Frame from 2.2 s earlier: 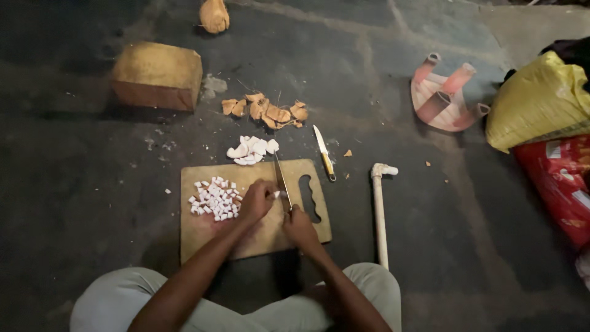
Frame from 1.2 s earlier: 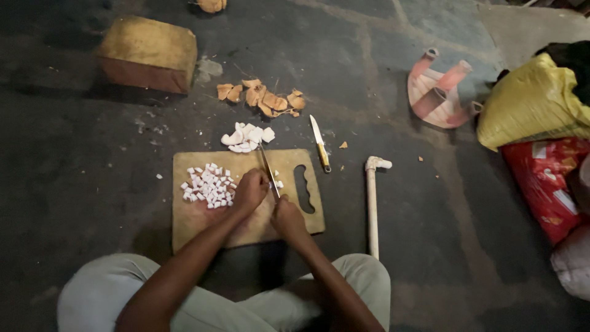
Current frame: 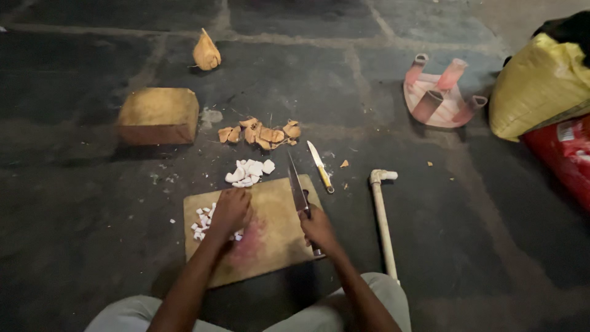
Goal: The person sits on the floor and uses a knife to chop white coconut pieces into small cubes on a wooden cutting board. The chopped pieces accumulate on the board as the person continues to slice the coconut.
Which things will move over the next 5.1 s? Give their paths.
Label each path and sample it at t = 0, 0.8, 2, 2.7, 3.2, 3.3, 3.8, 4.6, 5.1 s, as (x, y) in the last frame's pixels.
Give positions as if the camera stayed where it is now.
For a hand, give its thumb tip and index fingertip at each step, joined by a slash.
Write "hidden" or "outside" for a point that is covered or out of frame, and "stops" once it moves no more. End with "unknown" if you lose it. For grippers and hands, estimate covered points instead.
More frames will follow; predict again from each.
large black-handled knife: (301, 200) (299, 206) (293, 202) (288, 209) (309, 197) (312, 196) (308, 201) stops
thin white coconut sliver: hidden (257, 191) (284, 209) (284, 210) (289, 217) hidden hidden hidden hidden
left hand: (252, 210)/(247, 201) (262, 194)/(259, 187) (285, 214)/(280, 211) (282, 215)/(277, 209) (287, 222)/(291, 214) (287, 223)/(291, 216) (257, 199)/(255, 189) (248, 197)/(251, 188) (247, 195)/(248, 191)
right hand: (299, 212)/(301, 214) (298, 217)/(301, 220) (296, 225)/(302, 224) (295, 233)/(299, 231) (305, 209)/(309, 213) (308, 208)/(311, 212) (304, 211)/(308, 216) stops

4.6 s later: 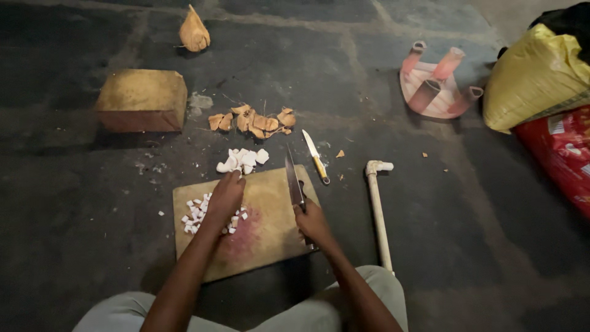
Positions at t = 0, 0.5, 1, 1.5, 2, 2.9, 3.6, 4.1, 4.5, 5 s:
large black-handled knife: (297, 194) (296, 194) (296, 199) (291, 199) (287, 199) (277, 193) (278, 206) stops
brown-backed coconut chunk: (239, 171) (237, 173) (277, 204) (276, 204) (269, 194) (271, 196) (270, 194) (269, 198) (266, 198) (261, 197)
left hand: (238, 189)/(242, 180) (238, 187)/(238, 183) (270, 200)/(271, 193) (279, 214)/(275, 198) (267, 193)/(264, 187) (270, 198)/(270, 193) (269, 196)/(267, 190) (266, 200)/(259, 197) (265, 200)/(258, 197) (257, 199)/(255, 194)
right hand: (295, 205)/(297, 206) (293, 206)/(296, 209) (294, 208)/(297, 211) (291, 212)/(295, 214) (286, 211)/(290, 214) (279, 210)/(287, 210) (282, 222)/(285, 221) (283, 220)/(289, 220) stops

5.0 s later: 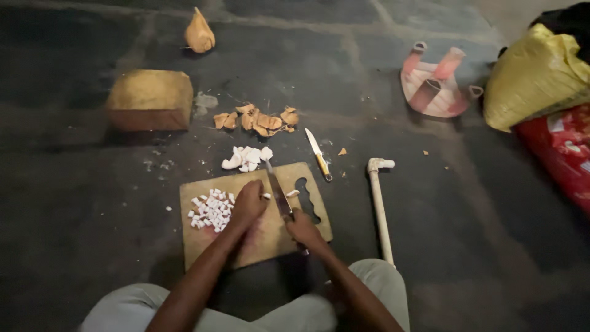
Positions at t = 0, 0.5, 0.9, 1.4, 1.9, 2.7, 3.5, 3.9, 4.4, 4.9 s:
large black-handled knife: (284, 205) (308, 192) (310, 190) (304, 196) (252, 226) (296, 200) (289, 202) (289, 204) (290, 199) (290, 197)
brown-backed coconut slice: (292, 193) (292, 193) (292, 193) (257, 171) (219, 149) (279, 195) (274, 197) (274, 198) (281, 200) (280, 199)
left hand: (263, 198)/(261, 193) (267, 214)/(267, 210) (279, 205)/(286, 190) (268, 188)/(267, 184) (224, 150)/(221, 142) (277, 198)/(274, 194) (276, 195)/(274, 193) (277, 196)/(273, 193) (279, 204)/(276, 202) (282, 203)/(276, 199)
right hand: (285, 216)/(289, 218) (304, 197)/(306, 205) (306, 196)/(307, 201) (302, 205)/(305, 210) (260, 243)/(267, 239) (296, 217)/(301, 221) (295, 218)/(297, 216) (295, 221)/(298, 218) (292, 217)/(298, 216) (293, 214)/(300, 213)

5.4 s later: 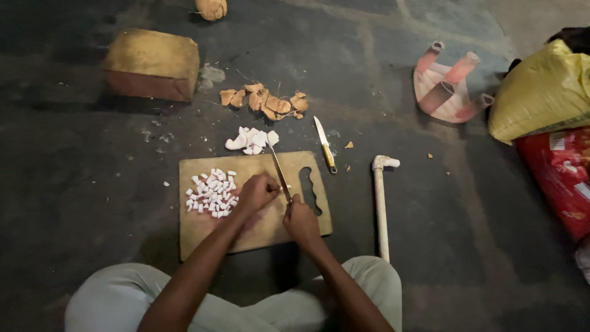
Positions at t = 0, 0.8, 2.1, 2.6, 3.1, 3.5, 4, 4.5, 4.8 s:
large black-handled knife: (284, 187) (293, 192) (309, 182) (302, 182) (297, 191) (295, 194) (298, 208) (294, 197) (296, 192)
curved white coconut piece: (236, 143) (236, 143) (239, 144) (263, 168) (282, 193) stops
left hand: (278, 193)/(277, 189) (276, 188)/(275, 182) (240, 150)/(234, 134) (260, 166)/(255, 158) (281, 186)/(276, 184) (282, 187)/(276, 186) (279, 187)/(274, 183) (281, 185)/(280, 182) (283, 186)/(278, 185)
right hand: (288, 206)/(294, 205) (292, 207)/(298, 206) (306, 191)/(306, 197) (298, 193)/(299, 198) (298, 200)/(297, 195) (296, 202)/(299, 200) (303, 218)/(292, 187) (296, 214)/(301, 209) (296, 207)/(302, 206)

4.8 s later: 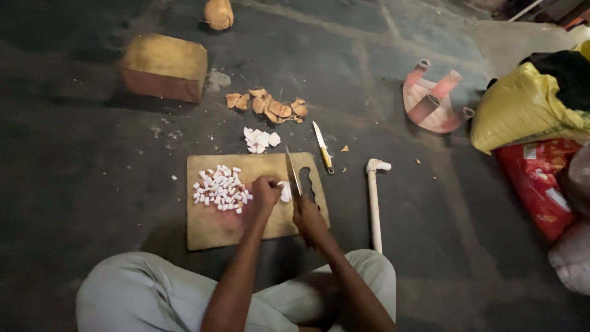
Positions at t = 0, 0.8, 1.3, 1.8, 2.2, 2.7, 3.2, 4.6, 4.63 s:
large black-handled knife: (296, 190) (292, 198) (291, 199) (288, 198) (294, 197) (293, 197) (290, 201) (281, 198) (281, 197)
curved white coconut piece: (285, 190) (283, 191) (285, 191) (276, 193) (279, 196) (273, 194) (267, 193) (294, 193) (294, 193)
left hand: (283, 185)/(279, 184) (280, 182)/(278, 182) (281, 186)/(278, 185) (273, 185)/(272, 182) (273, 193)/(275, 181) (264, 196)/(267, 183) (255, 190)/(258, 178) (274, 197)/(272, 191) (273, 197)/(271, 190)
right hand: (295, 204)/(300, 204) (294, 215)/(299, 212) (296, 216)/(298, 215) (288, 208)/(292, 207) (291, 211)/(293, 210) (292, 208)/(294, 211) (290, 209)/(293, 213) (283, 214)/(286, 203) (283, 213)/(286, 203)

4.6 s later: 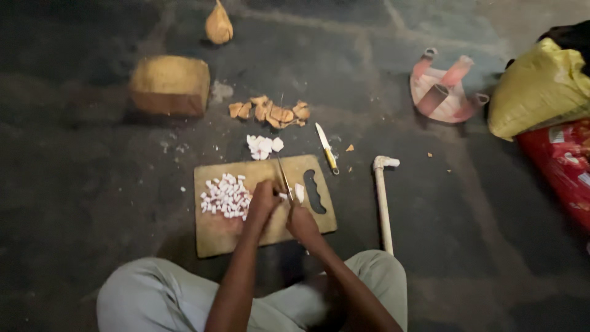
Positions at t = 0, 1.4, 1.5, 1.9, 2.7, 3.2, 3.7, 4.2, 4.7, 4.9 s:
large black-handled knife: (290, 197) (293, 200) (302, 194) (317, 185) (325, 179) (320, 187) (301, 190) (300, 193) (298, 186) (295, 187)
curved white coconut piece: (300, 193) (300, 193) (300, 193) (300, 193) (300, 193) (295, 189) (290, 188) stops
left hand: (282, 198)/(279, 192) (273, 191)/(273, 183) (281, 190)/(282, 180) (286, 194)/(287, 191) (271, 196)/(281, 179) (286, 194)/(290, 188) (287, 193)/(286, 185) (288, 191)/(289, 182) (288, 193)/(283, 186) (288, 191)/(283, 184)
right hand: (294, 213)/(296, 202) (294, 207)/(294, 207) (302, 200)/(301, 201) (315, 191)/(315, 188) (321, 182)/(321, 181) (316, 188)/(317, 191) (302, 200)/(307, 199) (301, 209)/(302, 202) (300, 198)/(304, 199) (298, 199)/(303, 201)

